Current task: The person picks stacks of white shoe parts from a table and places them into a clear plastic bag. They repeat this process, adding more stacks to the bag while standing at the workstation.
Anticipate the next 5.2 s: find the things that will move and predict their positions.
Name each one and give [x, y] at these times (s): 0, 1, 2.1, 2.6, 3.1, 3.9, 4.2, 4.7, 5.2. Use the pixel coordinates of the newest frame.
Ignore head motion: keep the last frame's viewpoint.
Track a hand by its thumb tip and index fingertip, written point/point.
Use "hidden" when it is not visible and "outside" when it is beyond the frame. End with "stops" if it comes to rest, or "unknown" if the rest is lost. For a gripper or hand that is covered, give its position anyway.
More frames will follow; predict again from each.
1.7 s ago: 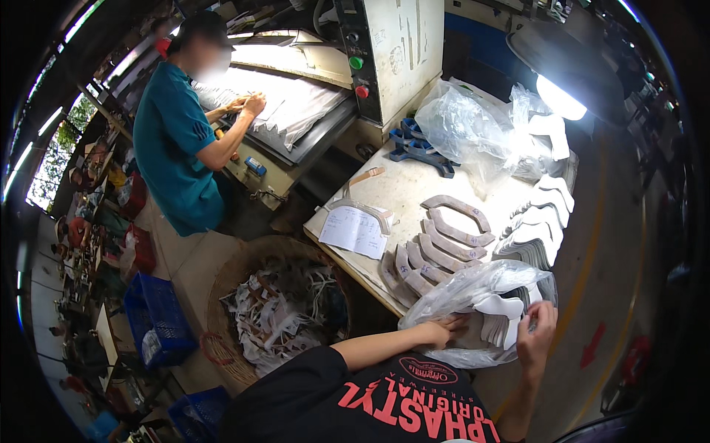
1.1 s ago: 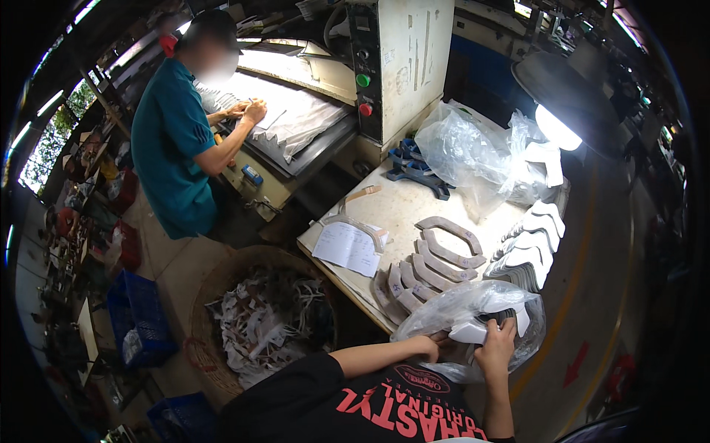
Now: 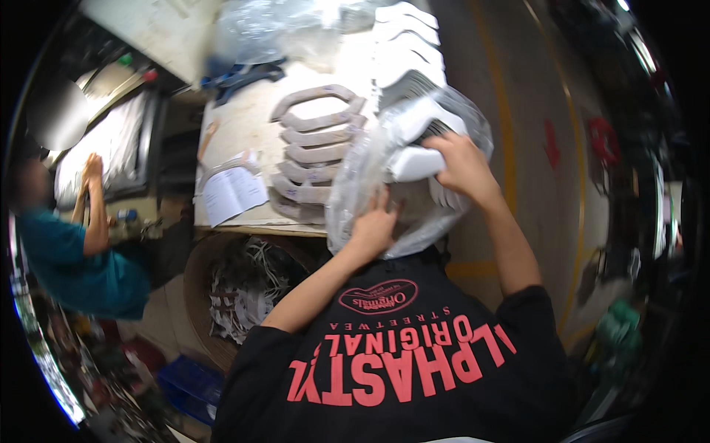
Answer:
clear plastic bag: [402, 177] [410, 173] [433, 140] [484, 155] [425, 143] [415, 160] [425, 158] [439, 154] [425, 163]
stack of white shoe parts: [424, 146] [406, 162] [419, 174] [423, 157] [426, 128] [415, 124] [424, 130] [441, 128] [426, 137]
left hand: [397, 235]/[404, 201] [387, 210]/[366, 222] [424, 34]/[438, 28] [464, 72]/[512, 68] [399, 202]/[405, 191] [415, 179]/[433, 147] [404, 174]/[426, 143] [388, 210]/[412, 162] [385, 196]/[403, 155]
right hand: [445, 163]/[430, 146] [420, 189]/[405, 169] [438, 173]/[435, 131] [434, 153]/[433, 123] [450, 120]/[446, 97] [434, 120]/[431, 97] [445, 121]/[441, 106] [469, 111]/[469, 77] [441, 142]/[458, 103]

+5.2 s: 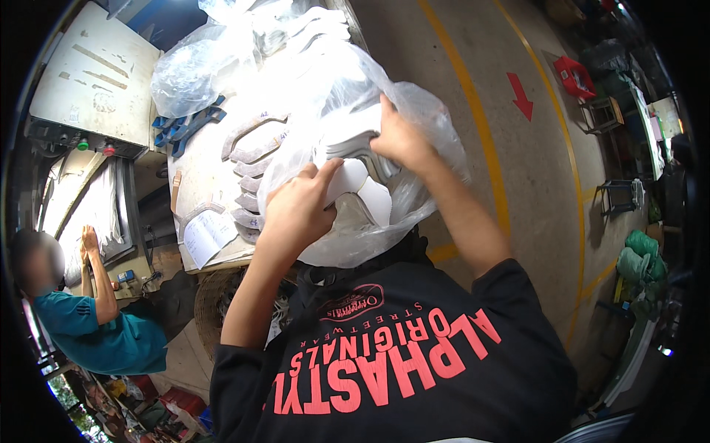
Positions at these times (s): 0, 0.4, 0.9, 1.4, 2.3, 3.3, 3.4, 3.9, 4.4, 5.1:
clear plastic bag: [364, 164] [371, 156] [360, 163] [340, 157] [340, 166] [347, 170] [349, 170] [331, 157] [334, 167] [337, 177]
stack of white shoe parts: [355, 138] [360, 144] [366, 152] [364, 147] hidden hidden hidden hidden hidden hidden
left hand: [328, 209]/[334, 164] [339, 190]/[352, 154] [359, 180]/[394, 140] [364, 186]/[392, 147] [355, 230]/[355, 209] [351, 205]/[344, 172] [350, 211]/[347, 186] [362, 210]/[362, 198] [366, 224]/[373, 193] [368, 222]/[372, 193]
right hand: [379, 137]/[386, 92] [380, 153]/[393, 121] [393, 120]/[390, 118] [346, 45]/[345, 57] [338, 233]/[327, 236] [375, 191]/[370, 176] [373, 186]/[367, 170] [352, 204]/[360, 201] [325, 89]/[327, 53] [336, 90]/[327, 48]

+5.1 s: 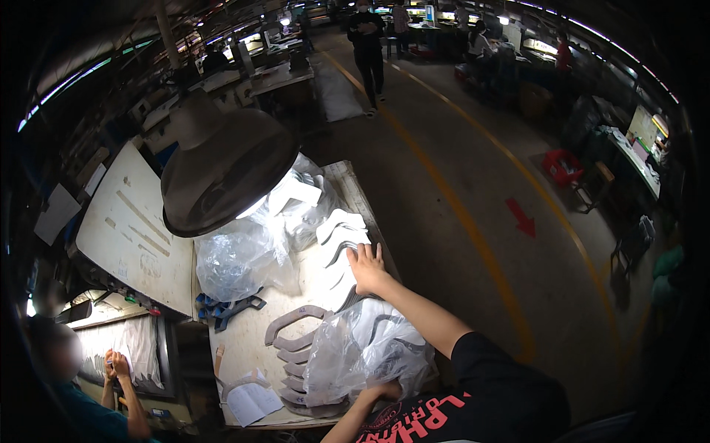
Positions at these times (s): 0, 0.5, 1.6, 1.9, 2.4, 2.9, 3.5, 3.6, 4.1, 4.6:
clear plastic bag: [368, 354] [362, 354] [363, 325] [363, 316] [374, 318] [397, 319] [377, 333] [378, 336] [383, 342] [397, 342]
stack of white shoe parts: [348, 279] [349, 282] [411, 376] [397, 360] [407, 360] [409, 360] [416, 362] [420, 362] [428, 361] [433, 357]
left hand: [400, 388]/[400, 364] [403, 390]/[395, 365] [415, 389]/[404, 377] [426, 396]/[414, 388] [432, 399]/[418, 395] [450, 406]/[438, 402] [402, 407]/[390, 395] [400, 406]/[391, 390] [400, 418]/[384, 405] [414, 423]/[402, 412]
right hand: [363, 287]/[351, 248] [359, 288]/[333, 258] [436, 392]/[394, 362] [405, 368]/[374, 332] [407, 360]/[379, 327] [408, 359]/[381, 325] [412, 360]/[391, 324] [414, 358]/[394, 324] [429, 355]/[400, 325] [429, 348]/[399, 323]

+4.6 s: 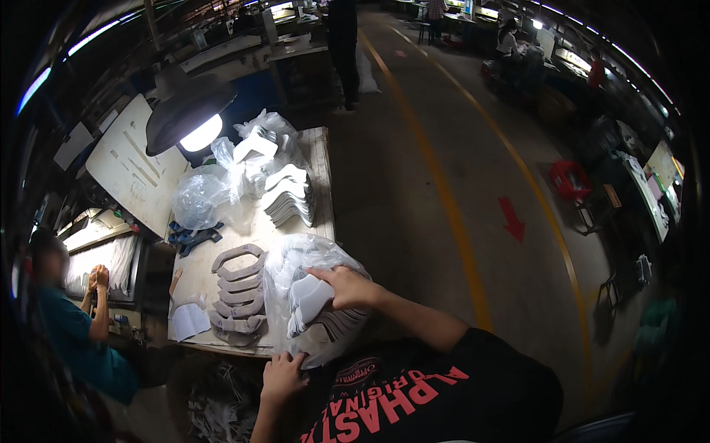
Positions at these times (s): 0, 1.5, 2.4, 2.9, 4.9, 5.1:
clear plastic bag: [313, 293] [306, 289] [301, 284] [292, 275] [290, 284] [290, 284]
stack of white shoe parts: [318, 308] [310, 310] [310, 294] [308, 294] [302, 288] [302, 288]
stack of white shoe parts: [288, 205] [288, 205] [288, 205] [288, 205] [319, 190] [306, 283]
left hand: [307, 379]/[301, 364] [297, 368]/[308, 359] [263, 258]/[268, 258] [305, 298]/[311, 284] [307, 319]/[310, 307] [252, 311]/[263, 292]
right hand: [330, 304]/[307, 270] [327, 315]/[292, 287] [329, 308]/[295, 282] [324, 311]/[309, 278] [347, 184]/[330, 151] [357, 263]/[338, 210]

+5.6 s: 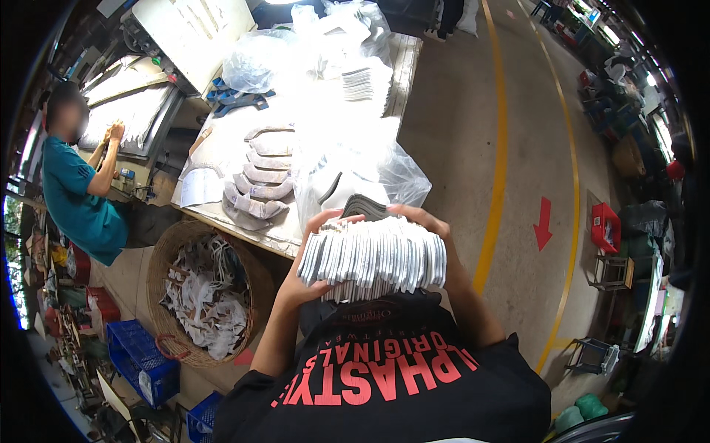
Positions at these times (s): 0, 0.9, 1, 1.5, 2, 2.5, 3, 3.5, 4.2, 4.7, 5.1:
clear plastic bag: [355, 183] [351, 176] [342, 178] [337, 178] [343, 189] [340, 201] [345, 201] [348, 201] [344, 196] [353, 199] [344, 211]
stack of white shoe parts: [373, 257] [376, 225] [366, 232] [348, 229] [354, 228] [347, 231] [350, 219] [343, 222] [345, 224] [348, 217] [349, 224]
left hand: [347, 283]/[339, 217] [363, 267]/[351, 253] [358, 272]/[355, 256] [363, 275]/[366, 262] [355, 282]/[360, 254] [327, 293]/[324, 285] [323, 281]/[329, 269] [327, 290]/[333, 287] [299, 238]/[291, 226] [304, 237]/[310, 243] [292, 242]/[306, 234]
right hand: [394, 248]/[391, 209] [396, 226]/[391, 199] [389, 227]/[376, 203] [361, 215]/[350, 196] [373, 217]/[356, 199] [369, 227]/[353, 207] [372, 215]/[356, 194] [354, 216]/[343, 192] [359, 223]/[342, 195] [358, 215]/[347, 187] [366, 221]/[348, 198]

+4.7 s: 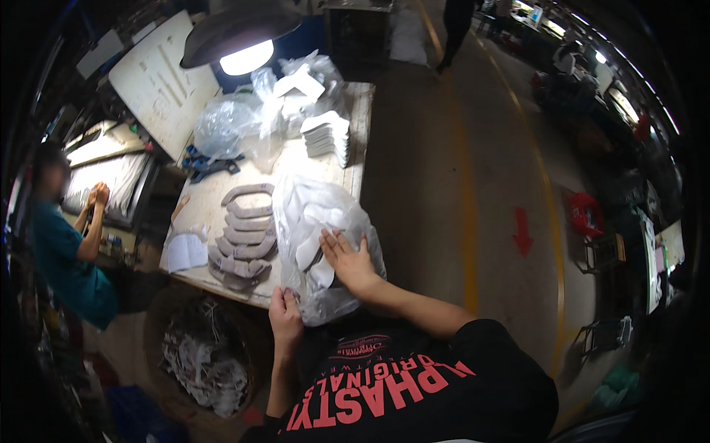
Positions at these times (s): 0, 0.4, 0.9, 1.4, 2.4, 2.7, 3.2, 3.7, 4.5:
clear plastic bag: [327, 249] [328, 258] [339, 265] [339, 260] [331, 260] [330, 251] [336, 258] [331, 260] [331, 250]
stack of white shoe parts: [327, 266] [323, 274] [322, 282] [341, 270] [350, 264] [350, 263] [349, 261] [331, 268] [332, 257]
left hand: [289, 290]/[295, 294] [278, 296]/[290, 287] [302, 303]/[309, 296] [306, 295]/[322, 290] [311, 316]/[318, 311] [314, 275]/[310, 259] [331, 270]/[345, 241] [324, 245]/[324, 226] outside
right hand: [336, 263]/[321, 239] [343, 267]/[323, 249] [346, 286]/[336, 273] [345, 304]/[339, 297] [335, 296]/[334, 283] [347, 296]/[340, 289] [371, 297]/[377, 294] [385, 340]/[377, 338] [363, 234]/[353, 230]

